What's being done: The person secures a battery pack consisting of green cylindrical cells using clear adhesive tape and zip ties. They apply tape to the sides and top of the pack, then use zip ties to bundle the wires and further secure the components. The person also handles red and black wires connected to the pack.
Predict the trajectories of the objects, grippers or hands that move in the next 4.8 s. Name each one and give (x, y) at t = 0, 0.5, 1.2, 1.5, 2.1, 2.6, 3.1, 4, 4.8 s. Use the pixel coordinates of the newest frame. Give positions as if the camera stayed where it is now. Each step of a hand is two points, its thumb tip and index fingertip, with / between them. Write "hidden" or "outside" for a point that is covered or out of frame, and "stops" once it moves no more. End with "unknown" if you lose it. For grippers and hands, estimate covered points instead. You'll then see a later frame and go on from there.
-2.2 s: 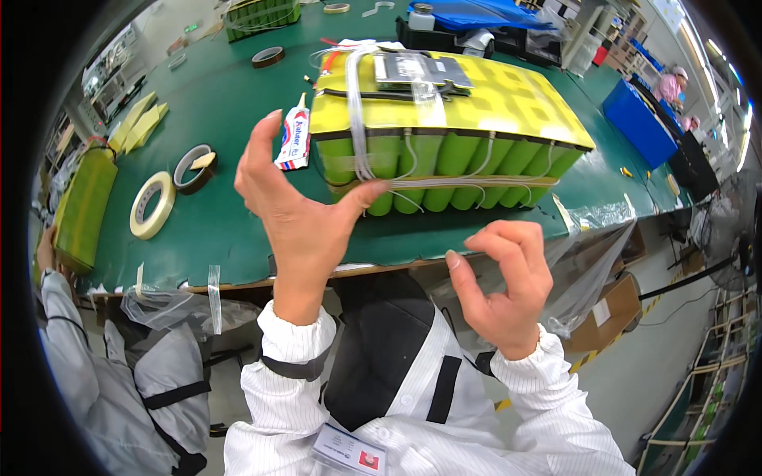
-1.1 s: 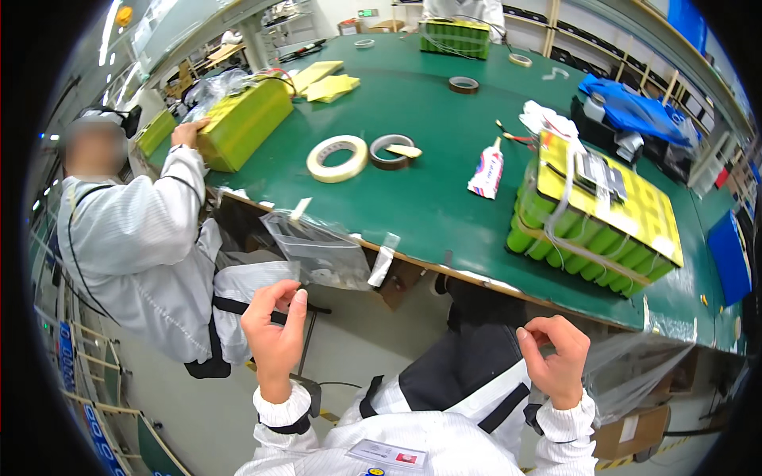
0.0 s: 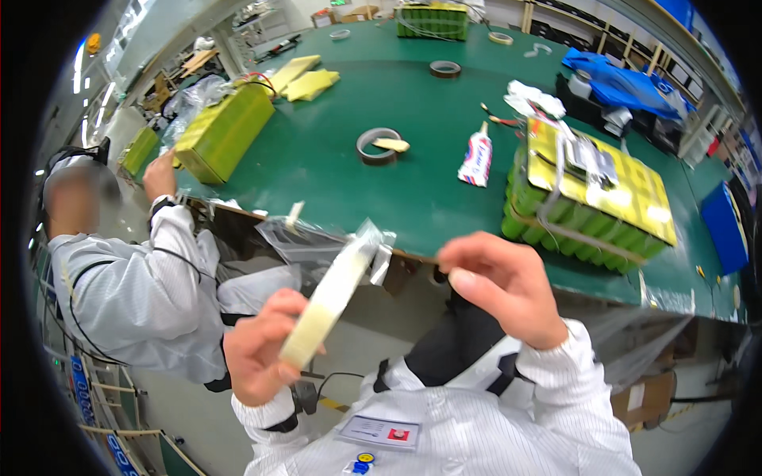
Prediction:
cream filament tape roll: (326, 302) (418, 366) (568, 350) (563, 332) (569, 313) (558, 291) (542, 281) (525, 274) (534, 282)
left hand: (297, 379)/(311, 338) (391, 417)/(408, 371) (488, 293)/(506, 273) (501, 283)/(522, 277) (516, 261)/(518, 259) (512, 214)/(506, 210) (512, 203)/(509, 202) (520, 204)/(517, 194) (523, 201)/(509, 187)
right hand: (454, 279)/(443, 259) (456, 365)/(449, 339) (552, 395)/(562, 370) (548, 380)/(566, 361) (560, 339)/(570, 326) (542, 319)/(567, 310) (511, 311)/(552, 308) (498, 311)/(531, 292) (501, 313)/(549, 307)

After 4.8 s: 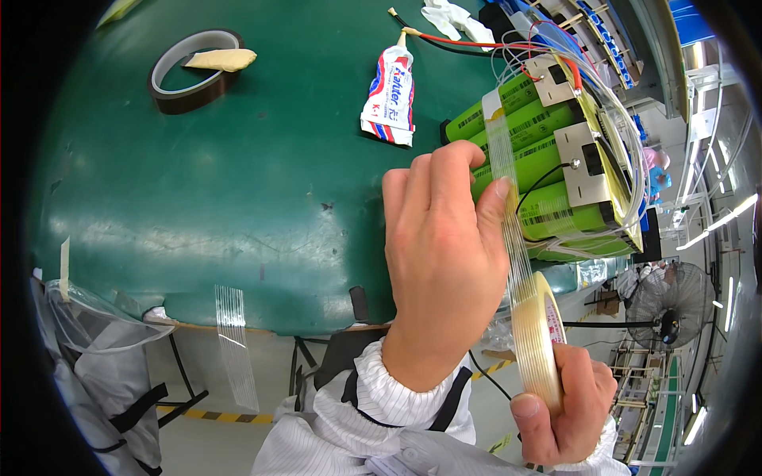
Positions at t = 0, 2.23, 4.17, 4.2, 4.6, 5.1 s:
cream filament tape roll: (539, 343) (603, 307) (602, 334) (602, 334) (598, 336) (598, 298)
left hand: (495, 188)/(477, 162) (455, 231)/(435, 179) (484, 234)/(464, 187) (485, 233)/(466, 187) (488, 223)/(451, 170) (497, 224)/(475, 140)
right hand: (500, 401)/(544, 359) (594, 326)/(604, 303) (617, 363)/(616, 351) (618, 363)/(617, 351) (613, 351)/(608, 348) (608, 290)/(601, 288)

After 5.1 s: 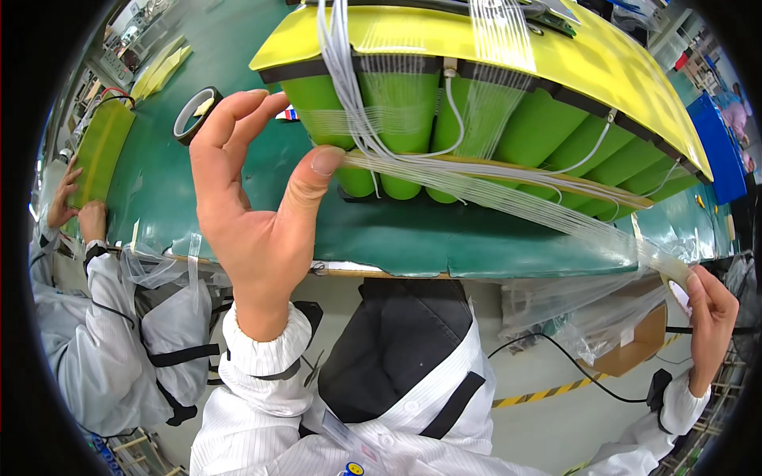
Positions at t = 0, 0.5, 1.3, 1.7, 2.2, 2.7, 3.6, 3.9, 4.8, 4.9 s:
cream filament tape roll: (680, 289) (682, 282) (682, 276) (681, 275) (678, 254) (697, 244) (685, 240) (690, 231) (684, 230) (685, 225)
left hand: (340, 155)/(254, 97) (352, 149)/(224, 71) (379, 155)/(209, 47) (369, 150)/(205, 42) (311, 138)/(208, 51) (258, 126)/(169, 70) (254, 151)/(166, 89) (260, 150)/(167, 84) (256, 152)/(167, 91) (260, 154)/(163, 93)
right hand: (692, 277)/(686, 275) (691, 258)/(686, 268) (687, 251)/(686, 254) (679, 239)/(683, 239) (681, 226)/(685, 230) (686, 227)/(682, 238) (661, 261)/(676, 250) (667, 250)/(681, 242) (668, 245)/(677, 242) (668, 238)/(676, 234)

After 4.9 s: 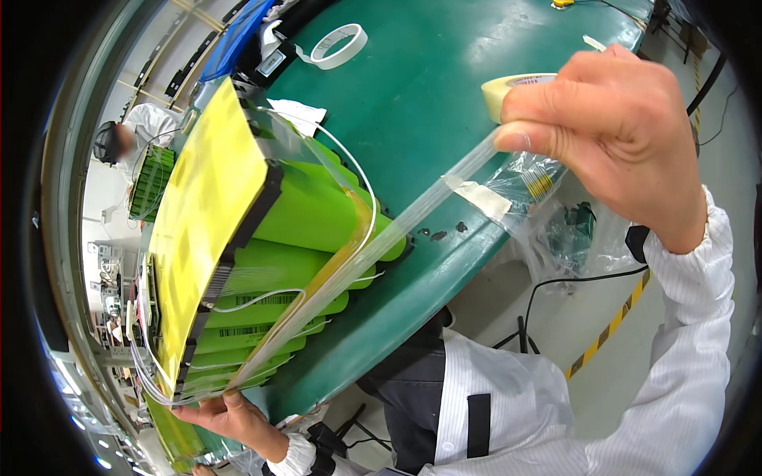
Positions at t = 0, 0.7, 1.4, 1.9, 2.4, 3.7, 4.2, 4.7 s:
cream filament tape roll: (522, 93) (484, 76) hidden hidden (359, 86) hidden (387, 80) (413, 77)
left hand: (220, 387)/(166, 388) (216, 389)/(160, 392) (216, 403)/(172, 398) (230, 388)/(179, 392) (240, 377)/(181, 371) (383, 245)/(398, 229) (406, 289)/(402, 260) (457, 151)/(446, 142)
right hand: (513, 144)/(522, 122) (479, 121)/(508, 113) (414, 108)/(444, 92) (385, 104)/(401, 87) (372, 103)/(373, 86) (417, 81)/(395, 78) (400, 108)/(392, 93) (429, 111)/(423, 102)

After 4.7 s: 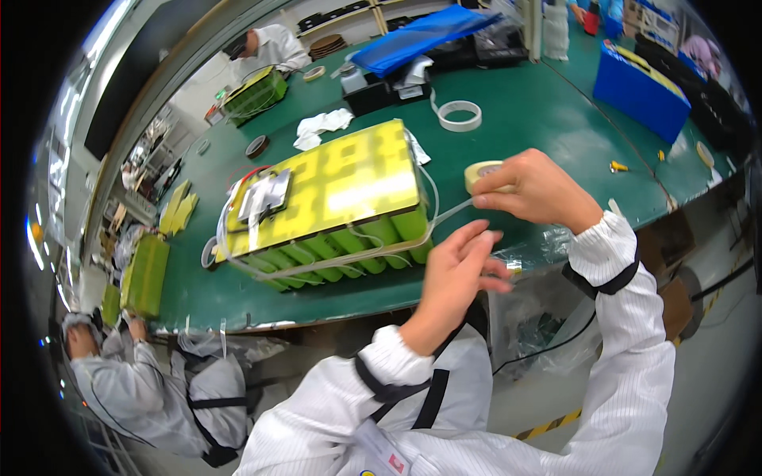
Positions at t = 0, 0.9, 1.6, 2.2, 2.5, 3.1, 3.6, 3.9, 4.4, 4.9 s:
cream filament tape roll: (488, 177) (542, 180) hidden hidden (525, 181) (509, 187) (496, 183) (504, 181) (499, 163) (505, 167)
small blade with tape-wrapped handle: (216, 250) (216, 250) (227, 246) (200, 246) (208, 238) (506, 282) (602, 258) (539, 177) (529, 134) (542, 148)
left hand: (485, 231)/(485, 222) (519, 178)/(535, 167) (560, 194)/(580, 187) (524, 202)/(545, 195) (490, 186)/(504, 173) (477, 186)/(472, 169) (457, 181)/(475, 174) (463, 176)/(483, 171) (488, 173)/(491, 126) (507, 188)/(489, 170)
right hand: (485, 202)/(485, 194) (495, 190)/(484, 145) (237, 259)/(228, 248) (207, 245)/(209, 235) (214, 258)/(225, 224) (543, 313)/(535, 274) (586, 280)/(589, 246) (534, 198)/(526, 169) (529, 161)/(518, 144) (534, 164)/(537, 138)

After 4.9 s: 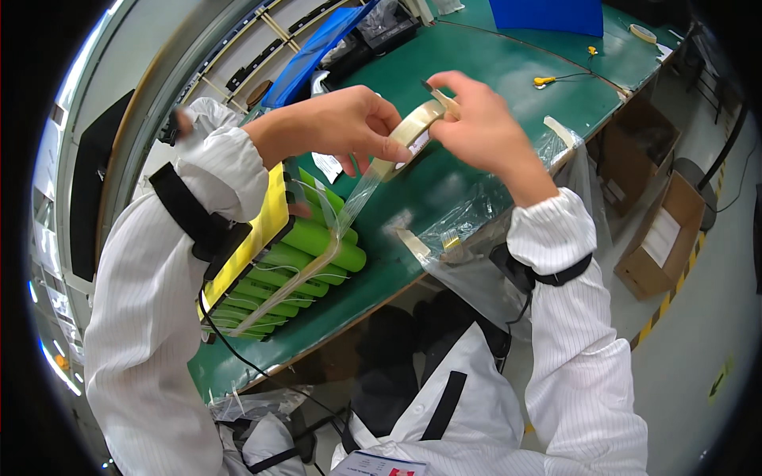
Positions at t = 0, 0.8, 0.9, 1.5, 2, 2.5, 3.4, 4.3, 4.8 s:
cream filament tape roll: (408, 138) (401, 132) (401, 131) (399, 131) (404, 131) (401, 128) (400, 127) (401, 121) (387, 97)
small blade with tape-wrapped handle: (443, 100) (374, 209) (365, 208) (359, 222) (358, 221) (354, 219) (359, 220) (352, 215) (380, 223)
left hand: (412, 159)/(398, 149) (404, 137)/(400, 133) (403, 136)/(396, 133) (396, 137)/(390, 127) (395, 136)/(391, 123) (397, 137)/(391, 127) (396, 135)/(390, 128) (396, 134)/(392, 127) (381, 105)/(376, 96)
right hand: (438, 120)/(434, 93) (385, 220)/(385, 208) (378, 221)/(379, 210) (375, 237)/(376, 224) (382, 242)/(374, 226) (377, 247)/(382, 236) (389, 244)/(390, 238) (367, 232)/(367, 219) (401, 241)/(405, 240)

